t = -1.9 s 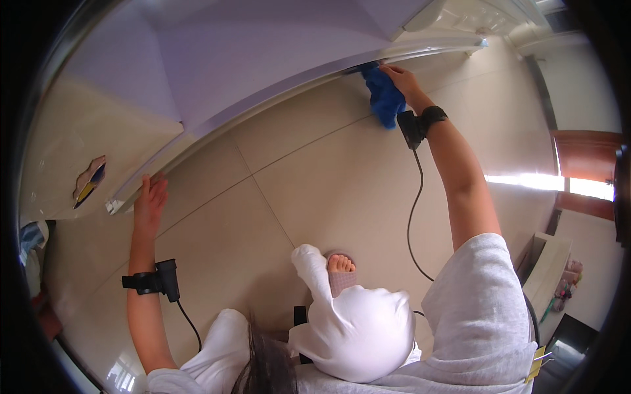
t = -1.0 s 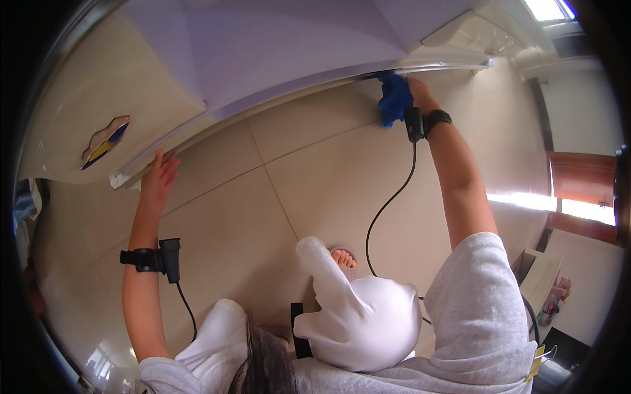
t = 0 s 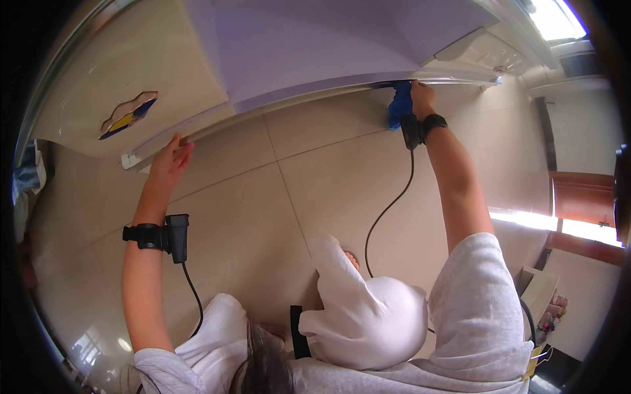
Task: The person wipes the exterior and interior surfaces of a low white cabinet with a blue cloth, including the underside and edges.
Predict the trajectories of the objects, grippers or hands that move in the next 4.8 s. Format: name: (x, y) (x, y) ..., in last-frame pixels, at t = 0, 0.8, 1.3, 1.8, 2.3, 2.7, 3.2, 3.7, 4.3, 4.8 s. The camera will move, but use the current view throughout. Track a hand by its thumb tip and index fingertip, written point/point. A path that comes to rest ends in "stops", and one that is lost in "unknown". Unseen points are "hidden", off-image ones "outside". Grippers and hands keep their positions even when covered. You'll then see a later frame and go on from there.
blue cloth: (400, 103) (405, 105) (404, 110) (305, 179) (239, 192) (269, 179) (270, 184) (273, 184) stops
left hand: (177, 134)/(180, 138) (179, 131)/(183, 136) (179, 130)/(185, 135) (221, 154)/(233, 155) (203, 172)/(208, 167) (163, 184)/(162, 173) (152, 184)/(154, 186) (149, 183)/(151, 181) (160, 190)/(166, 190) (187, 224)/(187, 213)
right hand: (412, 79)/(413, 84) (420, 79)/(418, 84) (413, 107)/(416, 97) (294, 148)/(292, 152) (217, 173)/(228, 173) (248, 157)/(253, 164) (250, 163)/(252, 170) (256, 162)/(256, 170) stops

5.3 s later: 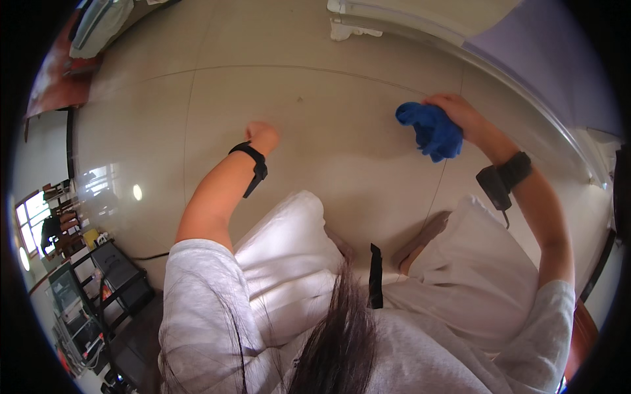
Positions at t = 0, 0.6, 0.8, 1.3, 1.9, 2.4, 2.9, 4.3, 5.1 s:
blue cloth: (432, 130) (364, 9) (381, 29) (574, 143) (468, 21) (516, 36) (444, 9) (396, 5) (427, 40)
left hand: (259, 144)/(262, 135) (307, 67)/(299, 72) (310, 60)/(303, 65) (404, 66)/(403, 62) (452, 67)/(469, 49) (450, 67)/(465, 46) (445, 77)/(449, 74) outside outside
right hand: (424, 99)/(418, 105) (342, 26)/(328, 15) (384, 48)/(368, 39) (576, 134)/(579, 127) (466, 30)/(464, 12) (521, 32)/(526, 29) outside (398, 37)/(397, 3) (427, 58)/(434, 36)

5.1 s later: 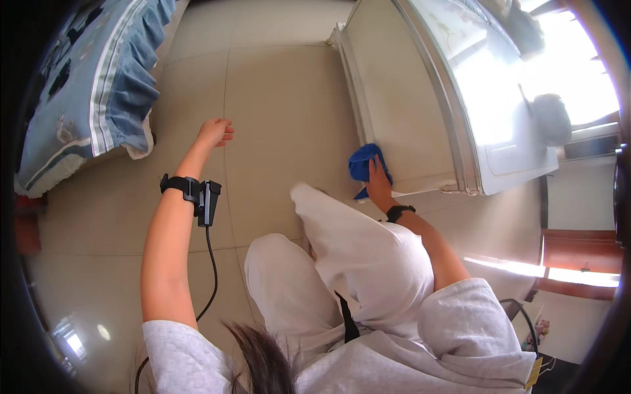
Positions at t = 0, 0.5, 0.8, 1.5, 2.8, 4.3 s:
blue cloth: (367, 165) (394, 144) (437, 189) (426, 63) outside (481, 100)
left hand: (228, 121)/(231, 124) (239, 121)/(245, 127) (370, 67)/(362, 80) (410, 71)/(407, 75) (430, 17)/(436, 25) (439, 31)/(435, 35)
right hand: (370, 182)/(372, 160) (389, 158)/(399, 141) (432, 202)/(445, 185) (420, 73)/(426, 59) (480, 8)/outside (485, 113)/(484, 109)

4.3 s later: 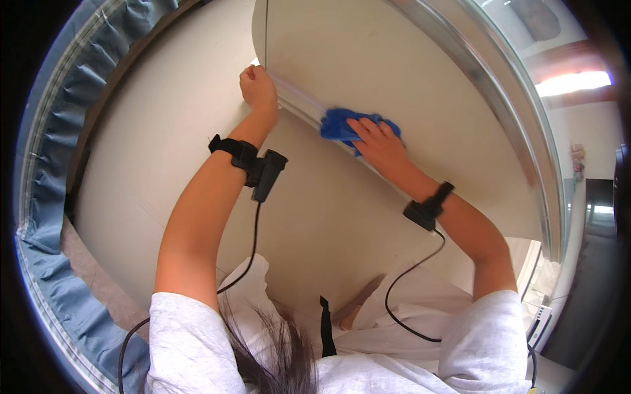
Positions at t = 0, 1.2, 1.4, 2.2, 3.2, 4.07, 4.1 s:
blue cloth: (353, 127) (367, 138) (365, 137) (401, 145) (435, 151) (469, 150) (472, 151)
left hand: (258, 63)/(253, 64) (368, 83)/(371, 45) (364, 80)/(366, 40) (309, 95)/(307, 84) (346, 122)/(367, 99) (346, 119)/(370, 100) (345, 123)/(369, 105)
right hand: (365, 142)/(361, 136) (369, 153)/(367, 145) (368, 153)/(368, 145) (411, 160)/(407, 151) (446, 168)/(445, 162) (479, 171)/(480, 154) (477, 169)/(478, 151)

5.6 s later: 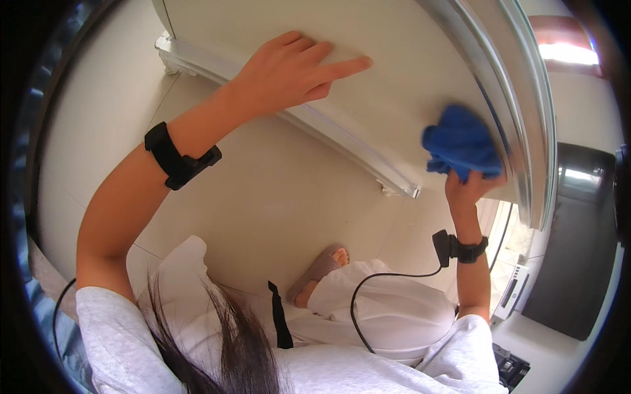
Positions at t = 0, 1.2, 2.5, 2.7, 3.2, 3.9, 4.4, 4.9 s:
blue cloth: (461, 144) (337, 120) (238, 84) (328, 135) (236, 49) (220, 49) (211, 36) (201, 28)
left hand: (320, 70)/(363, 62) (256, 74)/(253, 73) (187, 56)/(185, 43) (246, 56)/(236, 20) (178, 60)/(162, 40) (140, 38)/(146, 32) (140, 39)/(146, 33) (139, 46)/(145, 42)
right hand: (454, 154)/(464, 144) (324, 127)/(318, 118) (250, 98)/(241, 89) (338, 146)/(331, 138) (246, 57)/(237, 46) (226, 60)/(223, 51) (218, 39)/(210, 29) (202, 40)/(198, 33)

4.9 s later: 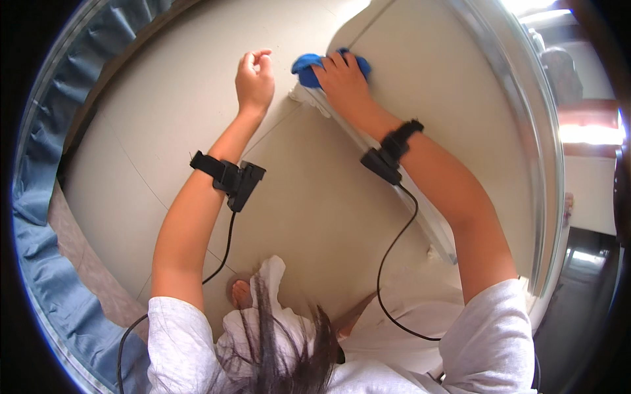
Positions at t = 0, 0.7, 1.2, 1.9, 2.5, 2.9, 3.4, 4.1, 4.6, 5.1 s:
blue cloth: (325, 69) (442, 248) (494, 242) (451, 154) (412, 204) (396, 195) (317, 106) (404, 146) (473, 280) (358, 102)
left hand: (265, 56)/(269, 53) (258, 53)/(244, 59) (255, 56)/(278, 69) (265, 69)/(277, 80) (302, 95)/(291, 55) (349, 183)/(366, 154) (272, 159)/(274, 154) (184, 27)/(188, 27) outside outside
right hand: (323, 80)/(321, 72) (443, 262)/(445, 249) (475, 257)/(480, 256) (435, 186)/(439, 192) (413, 222)/(413, 216) (402, 206)/(402, 187) (329, 128)/(328, 117) (427, 201)/(443, 175) (470, 285)/(481, 279) (347, 126)/(348, 103)

